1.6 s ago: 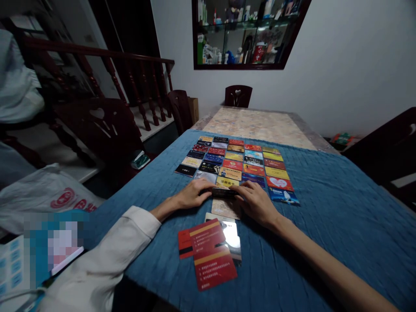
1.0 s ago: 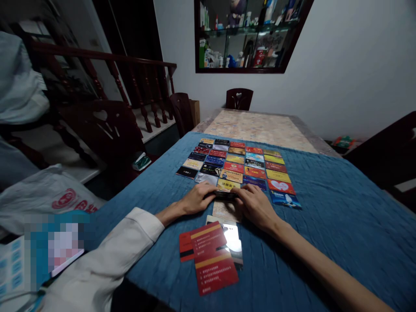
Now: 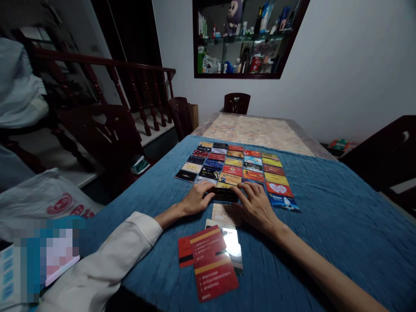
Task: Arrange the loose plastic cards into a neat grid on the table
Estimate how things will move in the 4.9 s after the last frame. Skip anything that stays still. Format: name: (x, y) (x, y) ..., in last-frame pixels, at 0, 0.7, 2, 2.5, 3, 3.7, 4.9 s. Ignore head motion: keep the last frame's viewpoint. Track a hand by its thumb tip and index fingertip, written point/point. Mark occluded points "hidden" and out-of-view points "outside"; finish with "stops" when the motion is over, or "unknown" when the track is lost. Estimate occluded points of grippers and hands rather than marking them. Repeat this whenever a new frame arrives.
black card with light lettering: (225, 195) (226, 195) (224, 157) (222, 141) (220, 139) (221, 144) (221, 144)
left hand: (213, 194)/(218, 189) (215, 201)/(221, 185) (214, 162)/(218, 154) (213, 145)/(217, 140) (213, 142)/(215, 139) (214, 147)/(216, 146) (212, 144)/(215, 144)
right hand: (236, 199)/(230, 188) (236, 199)/(230, 185) (232, 163)/(227, 151) (229, 147)/(225, 139) (227, 143)/(223, 137) (228, 148)/(224, 145) (231, 146)/(228, 146)

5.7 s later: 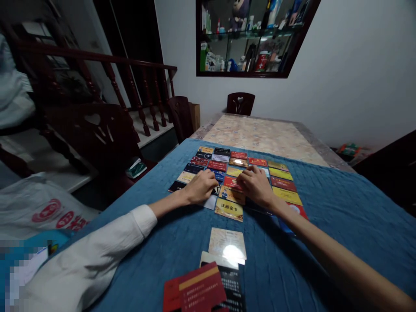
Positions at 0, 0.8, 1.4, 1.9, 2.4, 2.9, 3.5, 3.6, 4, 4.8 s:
beige-gold card: (228, 244) (228, 244) (226, 247) (227, 243) (227, 245) (228, 244) (230, 223) (230, 222) (229, 225) (229, 221)
left hand: (214, 186)/(216, 190) (219, 223)/(219, 228) (217, 242)/(222, 241) (218, 254)/(221, 242) (217, 255)/(221, 242) (218, 251)/(219, 246) (219, 226)/(221, 229) (217, 225)/(222, 226) (215, 224)/(225, 220) (216, 224)/(226, 215)
right hand: (239, 181)/(238, 184) (240, 233)/(239, 232) (239, 267)/(232, 241) (242, 260)/(235, 245) (241, 264)/(240, 252) (243, 261)/(238, 253) (248, 234)/(237, 231) (248, 233)/(236, 227) (248, 231)/(236, 221) (243, 231)/(233, 216)

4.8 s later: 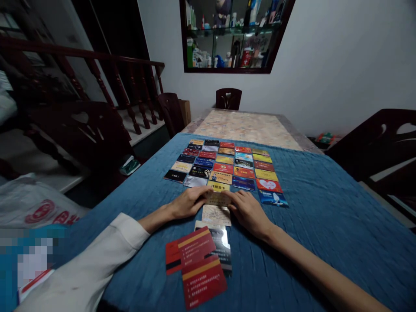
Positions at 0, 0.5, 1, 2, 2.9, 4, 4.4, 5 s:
beige-gold card: (218, 198) (218, 197) (218, 197) (202, 183) (176, 165) (176, 167) (177, 167) (173, 170)
left hand: (206, 200)/(214, 192) (205, 199)/(215, 189) (206, 198)/(215, 187) (194, 189)/(203, 174) (171, 168)/(180, 163) (175, 169)/(180, 168) (174, 167)/(179, 166) (184, 173)/(186, 177)
right hand: (229, 204)/(220, 193) (231, 203)/(222, 190) (231, 203)/(224, 187) (216, 191)/(211, 177) (188, 168)/(189, 167) (188, 172)/(189, 170) (191, 169)/(190, 166) (209, 185)/(206, 185)

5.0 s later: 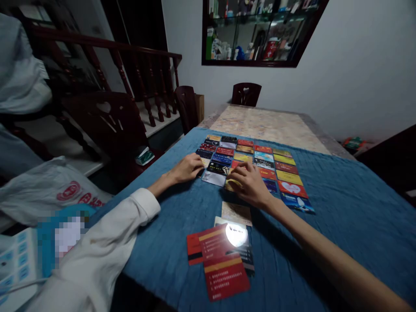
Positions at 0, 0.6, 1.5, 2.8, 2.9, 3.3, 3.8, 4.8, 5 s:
dark red card with gold stripe: (226, 277) (222, 272) (223, 213) (227, 198) (227, 198) (227, 198) (226, 195) (228, 191) (224, 191)
red card with gold stripe and white text: (215, 244) (215, 244) (226, 239) (227, 234) stops
left hand: (203, 167)/(204, 171) (220, 192)/(221, 196) (219, 223)/(222, 208) (217, 195)/(222, 197) (217, 195)/(221, 196) (215, 194)/(220, 196) (215, 195)/(221, 195) (213, 184)/(216, 183) (212, 183)/(215, 182)
right hand: (229, 182)/(226, 181) (227, 276)/(215, 235) (229, 221)/(227, 213) (238, 202)/(230, 195) (238, 201)/(230, 194) (239, 201)/(234, 192) (241, 195)/(237, 195) (225, 180)/(220, 179) (219, 180)/(216, 179)

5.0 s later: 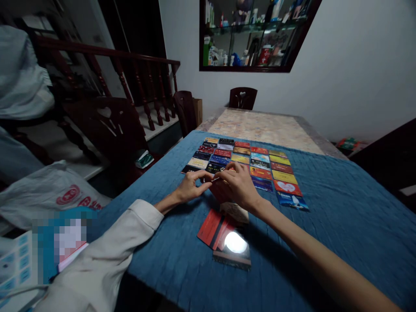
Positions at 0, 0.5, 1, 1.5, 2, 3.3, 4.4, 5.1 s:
dark red card with gold stripe: (222, 191) (218, 193) (217, 192) (217, 191) (220, 186) (223, 151) stops
left hand: (210, 183)/(213, 182) (207, 190)/(209, 190) (208, 192)/(213, 187) (209, 196)/(216, 184) (210, 192)/(218, 179) (215, 154)/(219, 152) (214, 153)/(219, 154) (219, 174)/(218, 176)
right hand: (217, 180)/(214, 179) (224, 197)/(218, 188) (226, 197)/(221, 188) (225, 197)/(221, 185) (230, 193)/(226, 178) (228, 155)/(228, 154) (230, 155)/(227, 155) (232, 167)/(229, 165)

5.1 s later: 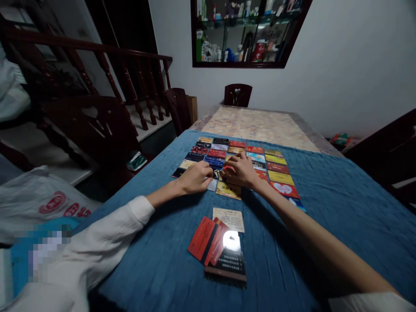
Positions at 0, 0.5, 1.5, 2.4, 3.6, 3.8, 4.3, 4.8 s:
red card with black magnetic stripe: (202, 239) (209, 236) (207, 219) (209, 210) (210, 205) (211, 204) (217, 198) (228, 177)
red card with gold stripe and white text: (218, 242) (219, 241) (217, 228) stops
glossy black card with stripe and white text: (229, 259) (229, 259) (219, 255) stops
left hand: (212, 178)/(211, 180) (219, 248)/(210, 226) (204, 234)/(203, 218) (199, 207)/(201, 210) (199, 204)/(206, 197) (200, 203)/(207, 195) (206, 205)/(214, 188) (216, 185)/(224, 172)
right hand: (226, 169)/(224, 167) (223, 198)/(218, 195) (216, 237)/(215, 220) (224, 210)/(215, 207) (225, 209)/(214, 196) (225, 209)/(215, 194) (229, 206)/(223, 188) (238, 187)/(233, 172)

